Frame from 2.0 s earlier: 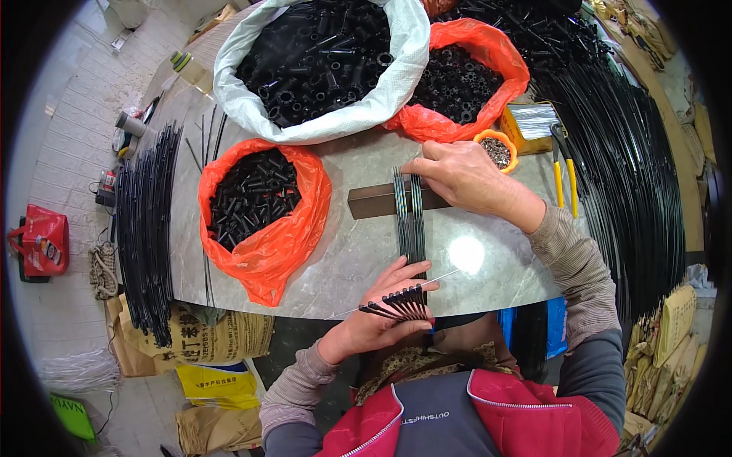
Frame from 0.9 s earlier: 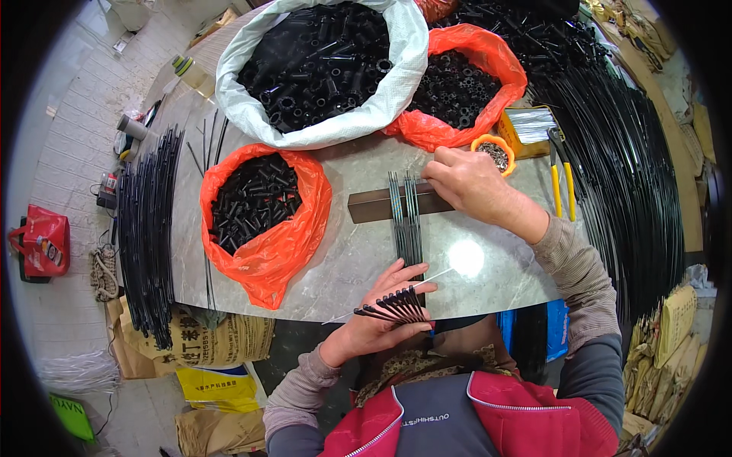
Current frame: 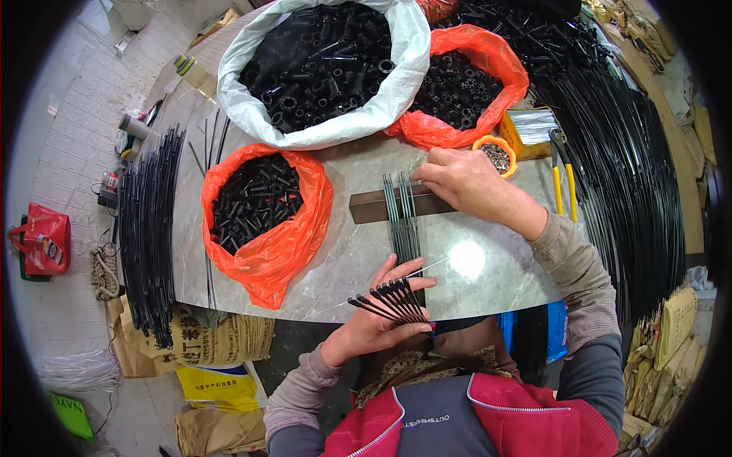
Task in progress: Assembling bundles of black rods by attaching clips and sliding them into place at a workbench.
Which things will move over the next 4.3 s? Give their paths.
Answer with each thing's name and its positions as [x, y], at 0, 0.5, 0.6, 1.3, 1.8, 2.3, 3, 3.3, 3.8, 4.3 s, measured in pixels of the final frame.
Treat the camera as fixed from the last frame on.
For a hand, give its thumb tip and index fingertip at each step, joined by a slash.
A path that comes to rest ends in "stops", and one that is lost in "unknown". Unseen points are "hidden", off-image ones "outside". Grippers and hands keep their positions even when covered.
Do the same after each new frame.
bundle of black rods: [407, 255] [408, 256] [408, 257] [406, 271] [417, 262] [415, 270] [412, 268] [411, 261] [412, 257] [413, 254]
thin silver wire: [406, 179] [407, 179] [402, 181] [433, 186] [433, 186] [433, 186] [428, 182] [427, 180] [424, 178] [420, 179]
right hand: [429, 184]/[423, 177] [435, 186]/[417, 176] [434, 187]/[414, 178] [449, 264]/[436, 226] [423, 321]/[433, 273] [411, 317]/[432, 266] [409, 324]/[430, 267] [463, 274]/[454, 252] [439, 179]/[440, 171] [438, 182]/[434, 175]

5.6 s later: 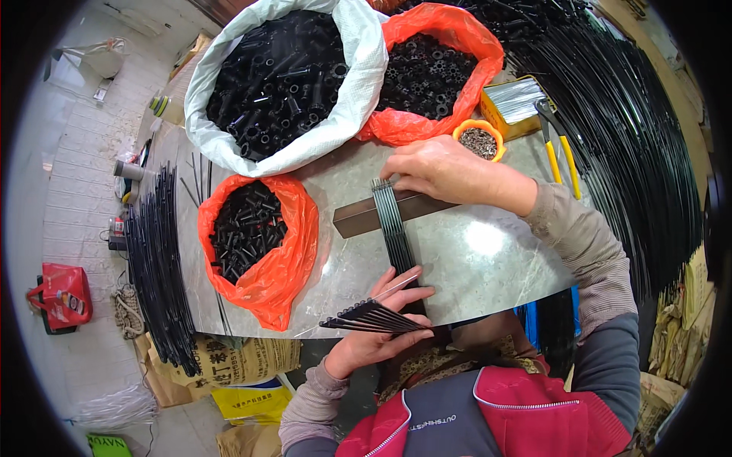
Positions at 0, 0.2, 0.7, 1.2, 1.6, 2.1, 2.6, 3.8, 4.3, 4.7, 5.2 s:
bundle of black rods: [401, 258] [399, 259] [401, 258] [401, 258] [400, 258] [401, 257] [398, 259] [383, 270] stops
thin silver wire: [385, 182] [392, 181] [396, 180] [390, 183] hidden hidden hidden [366, 183] [372, 187] [375, 188] [382, 183]
right hand: [401, 190]/[391, 178] [417, 187]/[412, 176] [420, 176]/[417, 174] [413, 181]/[407, 177] [412, 187]/[385, 184] [406, 188]/[384, 186] [403, 186]/[391, 175] [382, 195]/[387, 182] [388, 194]/[385, 187] [389, 194]/[389, 185] [401, 184]/[406, 178]

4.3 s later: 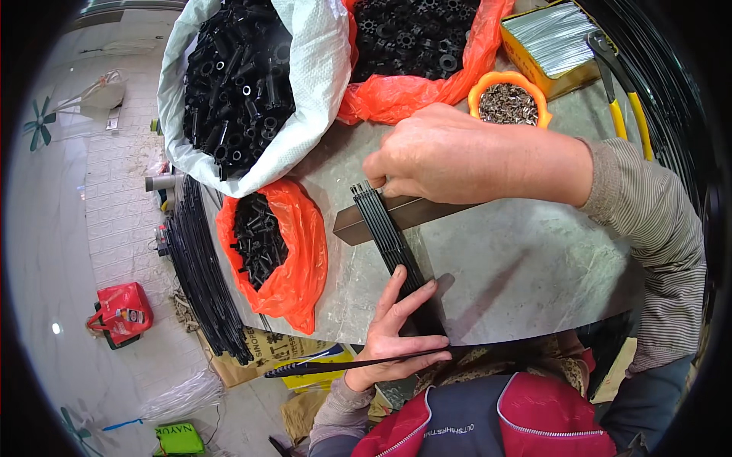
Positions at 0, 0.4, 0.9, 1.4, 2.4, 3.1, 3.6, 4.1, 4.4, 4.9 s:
bundle of black rods: [409, 271] [409, 273] [411, 273] [416, 271] [415, 262] [418, 268] [413, 261] [417, 251] stops
thin silver wire: [368, 189] [375, 186] [380, 183] [382, 180] hidden hidden hidden hidden hidden hidden
thin silver wire: hidden hidden hidden hidden hidden [525, 24] [456, 45] [399, 162] stops
right hand: [393, 191]/[391, 180] [398, 187]/[397, 175] [410, 174]/[417, 165] [409, 172]/[411, 166] [551, 22]/[548, 14] [558, 25]/[552, 18] [498, 42]/[500, 32] [429, 151]/[427, 143] [427, 154]/[427, 146] [424, 156]/[423, 148]

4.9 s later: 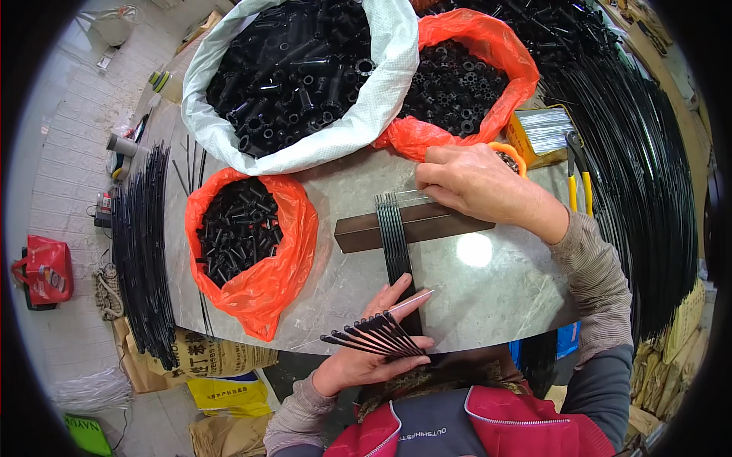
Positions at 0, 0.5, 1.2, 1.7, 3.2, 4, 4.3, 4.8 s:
thin silver wire: [406, 192] [405, 193] [404, 192] [404, 192] [397, 196] stops
right hand: [431, 190]/[430, 183] [429, 193]/[427, 184] [428, 192]/[427, 184] [428, 192]/[427, 184] [420, 195]/[414, 187] stops

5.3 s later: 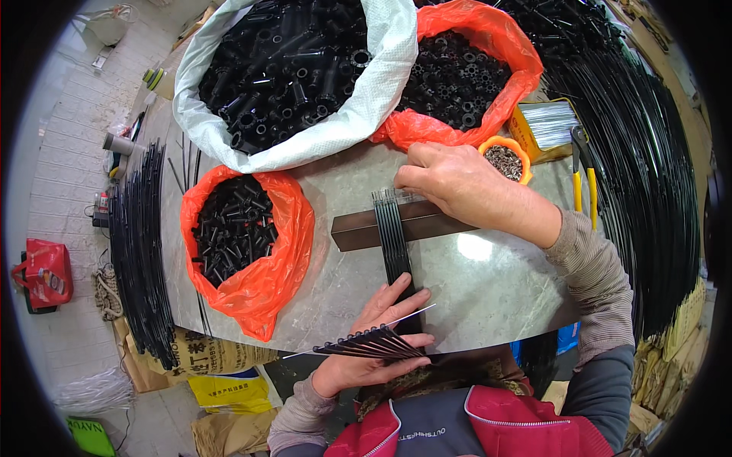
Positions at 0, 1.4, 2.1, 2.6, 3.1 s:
bundle of black rods: [397, 271] [400, 304] [267, 452] [391, 431] [625, 336]
left hand: [424, 366]/[436, 343] [419, 374]/[422, 363] outside [298, 455]/[314, 440] outside/[605, 423]
right hand: [417, 191]/[408, 182] [411, 213]/[370, 213] [484, 369]/[441, 368] [550, 394]/[565, 373] unknown

